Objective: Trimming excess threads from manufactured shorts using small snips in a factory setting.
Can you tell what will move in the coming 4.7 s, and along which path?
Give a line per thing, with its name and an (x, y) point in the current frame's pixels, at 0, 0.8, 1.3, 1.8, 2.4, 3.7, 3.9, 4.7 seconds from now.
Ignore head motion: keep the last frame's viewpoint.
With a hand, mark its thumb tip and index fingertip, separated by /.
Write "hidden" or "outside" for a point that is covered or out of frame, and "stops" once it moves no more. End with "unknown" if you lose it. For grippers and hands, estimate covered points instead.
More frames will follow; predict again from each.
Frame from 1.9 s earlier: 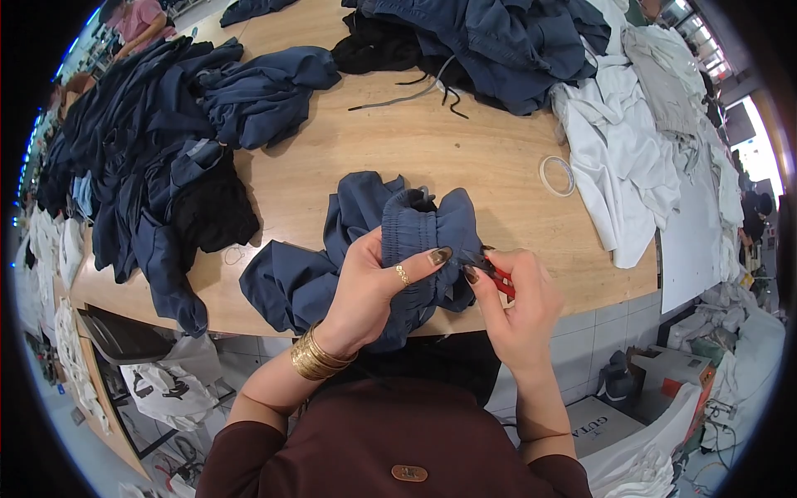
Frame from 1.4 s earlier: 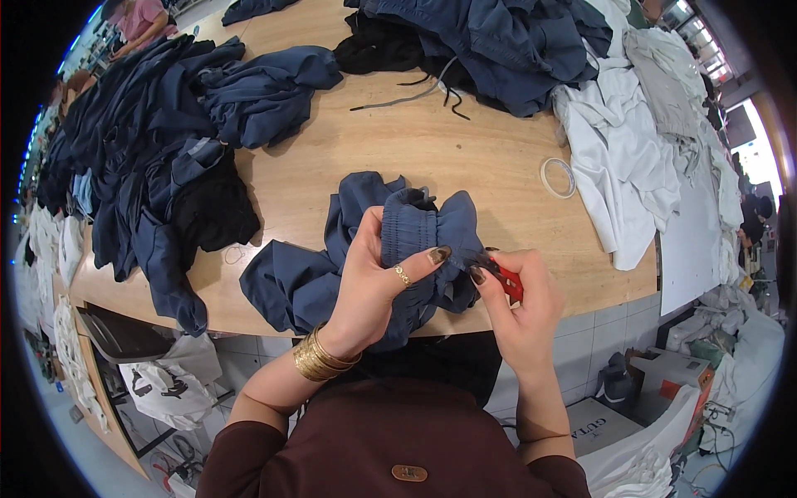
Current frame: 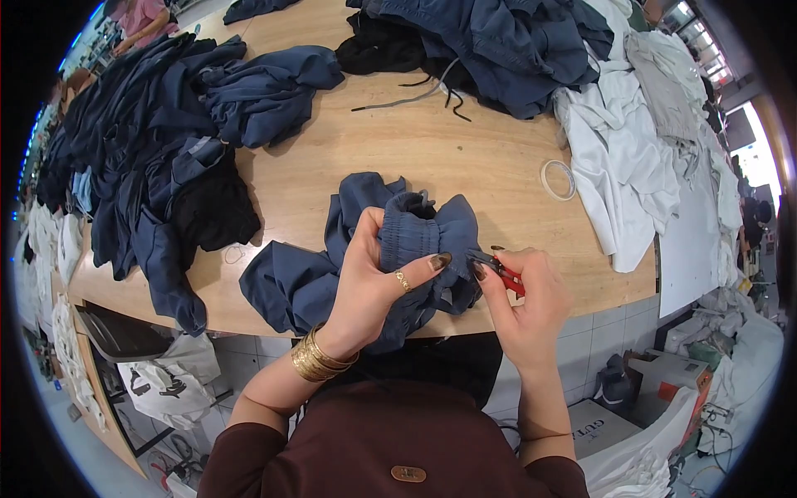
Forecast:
red thread snips: (501, 271) (497, 273) (493, 277) (498, 277) (496, 276) (502, 265) (503, 267) (519, 265)
left hand: (438, 259)/(406, 229) (440, 259)/(408, 226) (440, 260)/(409, 227) (437, 259)/(406, 227) (437, 254)/(406, 225) (431, 265)/(421, 218) stops
right hand: (481, 268)/(499, 261) (477, 275)/(494, 264) (475, 275)/(491, 267) (478, 276)/(495, 269) (474, 273)/(491, 265) (478, 265)/(497, 254) (487, 266)/(498, 254) (487, 268)/(504, 245)

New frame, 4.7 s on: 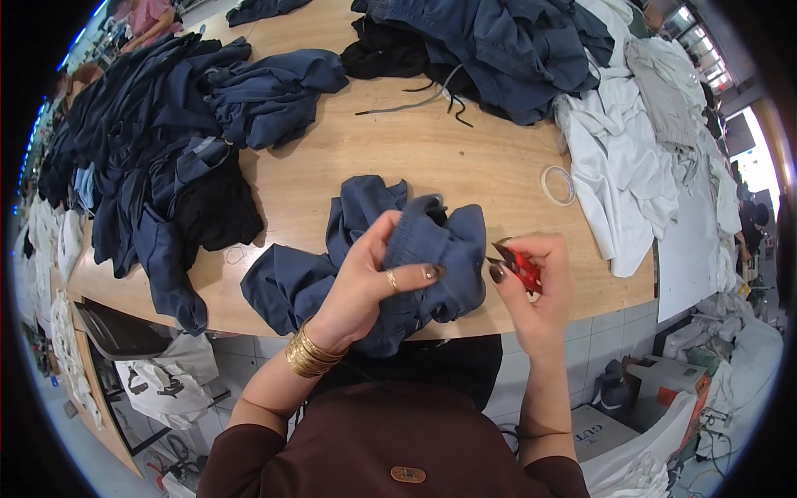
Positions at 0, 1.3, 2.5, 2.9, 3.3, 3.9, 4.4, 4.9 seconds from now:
blue shorts: (379, 261) (344, 218) (391, 221) (319, 254) (306, 223) (291, 227) (367, 190) (348, 242)
red thread snips: (521, 268) (489, 103) (590, 128) (497, 182) (436, 169) (404, 145) (604, 117) (502, 204)
left hand: (435, 275)/(430, 222) (274, 214)/(286, 186) (331, 184)/(335, 158) (276, 195)/(300, 166) (179, 144)/(205, 124) (301, 162)/(313, 134) (230, 142)/(256, 101) (322, 190)/(346, 169)
right hand: (489, 270)/(506, 248) (445, 126)/(447, 88) (529, 115)/(526, 114) (454, 200)/(434, 137) (407, 194)/(418, 189) (377, 192)/(344, 138) (547, 132)/(566, 115) (441, 241)/(450, 104)

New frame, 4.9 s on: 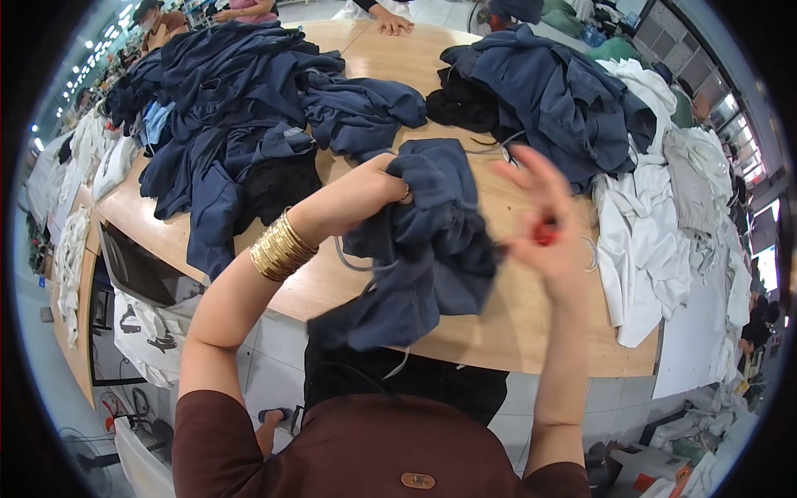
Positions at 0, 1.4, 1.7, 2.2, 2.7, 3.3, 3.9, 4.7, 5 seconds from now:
blue shorts: (417, 243) (401, 257) (394, 264) (395, 267) (397, 279) (398, 271) (403, 269) stops
red thread snips: (545, 232) (467, 274) (462, 265) (483, 263) (475, 256) (463, 286) (482, 263) (473, 267) (473, 269)
left hand: (410, 195)/(431, 186) (372, 248)/(372, 215) (396, 237)/(393, 247) (351, 216)/(344, 231) (420, 257)/(415, 263) (408, 242)/(411, 252) (410, 266)/(420, 261) (411, 266)/(425, 258) (412, 266)/(426, 256)
right hand: (499, 248)/(522, 156) (446, 272)/(457, 266) (425, 275)/(442, 273) (455, 264)/(453, 269) (452, 250)/(453, 254) (438, 297)/(443, 278) (462, 263)/(478, 229) (450, 264)/(464, 254) (451, 264)/(468, 256)

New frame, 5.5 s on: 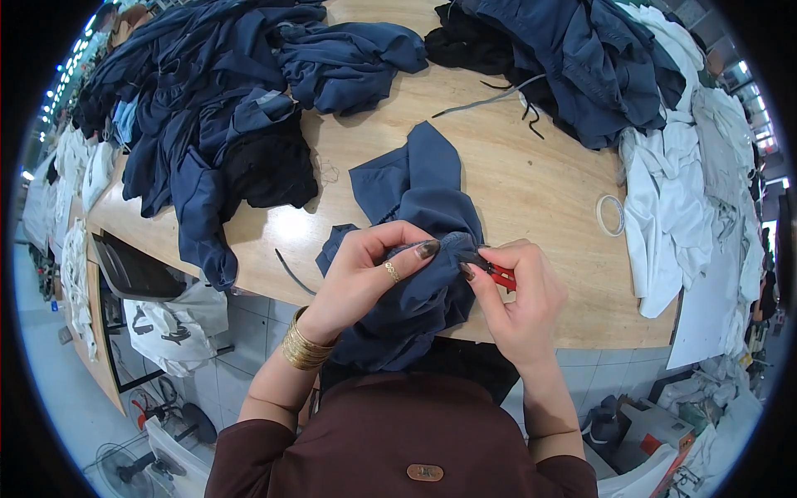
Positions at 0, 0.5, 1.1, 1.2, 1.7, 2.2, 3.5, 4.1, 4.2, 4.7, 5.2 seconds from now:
red thread snips: (494, 271) (488, 268) (492, 271) (490, 271) (504, 264) (505, 249) (531, 259) (481, 270) (481, 270) (490, 274) (481, 279)
left hand: (425, 250)/(436, 251) (428, 253)/(437, 255) (427, 249)/(437, 256) (429, 249)/(439, 256) (425, 246)/(435, 256) (421, 246)/(432, 255) (424, 251)/(433, 256) (421, 250)/(423, 258) (421, 253)/(423, 261) (420, 256)/(424, 262) (429, 259)/(429, 268)
right hand: (470, 267)/(490, 257) (471, 265)/(490, 256) (473, 268)/(493, 261) (474, 268)/(490, 259) (470, 269)/(495, 244) (476, 255)/(496, 231) (488, 244)/(501, 237) (462, 273)/(480, 250) (462, 272)/(481, 251) (462, 281)/(482, 256) (463, 282)/(481, 266)

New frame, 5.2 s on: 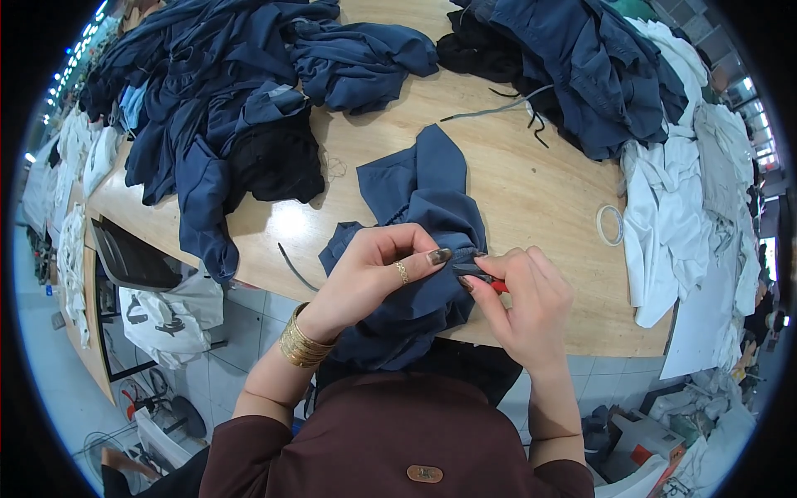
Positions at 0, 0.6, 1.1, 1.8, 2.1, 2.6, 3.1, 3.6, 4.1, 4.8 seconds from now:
red thread snips: (487, 279) (492, 279) (487, 280) (511, 267) (535, 262) (498, 270) (497, 279) (496, 275) (496, 274) (530, 237)
left hand: (437, 257)/(436, 266) (433, 252)/(433, 263) (435, 249)/(441, 259) (433, 249)/(435, 259) (435, 253)/(438, 263) (432, 254)/(439, 260) (435, 247)/(441, 255) (433, 247)/(441, 253) (433, 249)/(442, 251) (424, 243)/(433, 246)
right hand: (469, 280)/(487, 265) (472, 280)/(489, 267) (466, 276)/(484, 260) (485, 260)/(500, 251) (507, 250)/(514, 241) (474, 273)/(499, 253) (466, 280)/(488, 264) (472, 269)/(492, 262) (473, 265)/(494, 262) (510, 232)/(525, 206)

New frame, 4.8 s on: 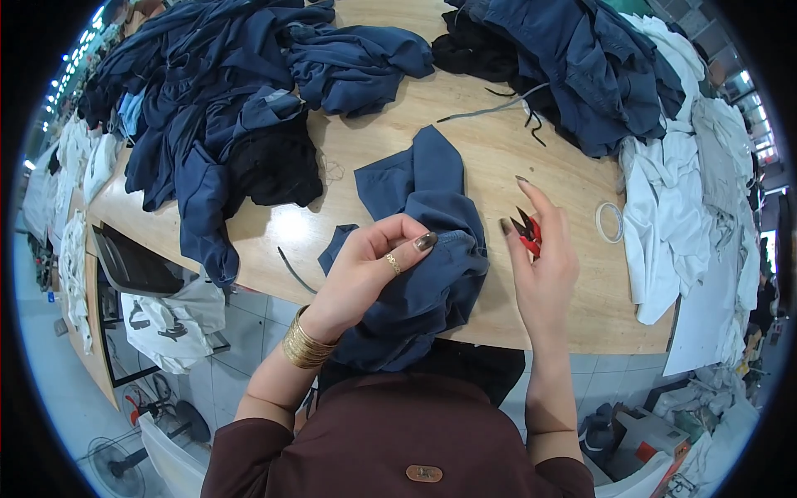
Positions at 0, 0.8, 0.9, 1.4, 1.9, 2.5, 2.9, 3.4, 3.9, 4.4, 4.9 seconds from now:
blue shorts: (417, 261) (417, 263) (418, 263) (419, 263) (418, 264) (419, 263) (414, 263) (417, 264) (418, 263) (436, 262) (425, 254)
red thread snips: (529, 237) (491, 272) (500, 272) (497, 276) (493, 280) (503, 287) (507, 269) (491, 272) (512, 262) (587, 216) (553, 253)
left hand: (421, 245)/(431, 247) (419, 241)/(428, 242) (421, 241)/(429, 242) (418, 240)/(427, 240) (418, 239)/(426, 240) (423, 238)/(431, 239) (415, 238)/(424, 238) (418, 240)/(427, 240) (422, 245)/(431, 245) (387, 208)/(385, 182) (379, 202)/(386, 194)
right hand: (509, 231)/(524, 205) (474, 273)/(493, 259) (476, 273)/(493, 258) unknown

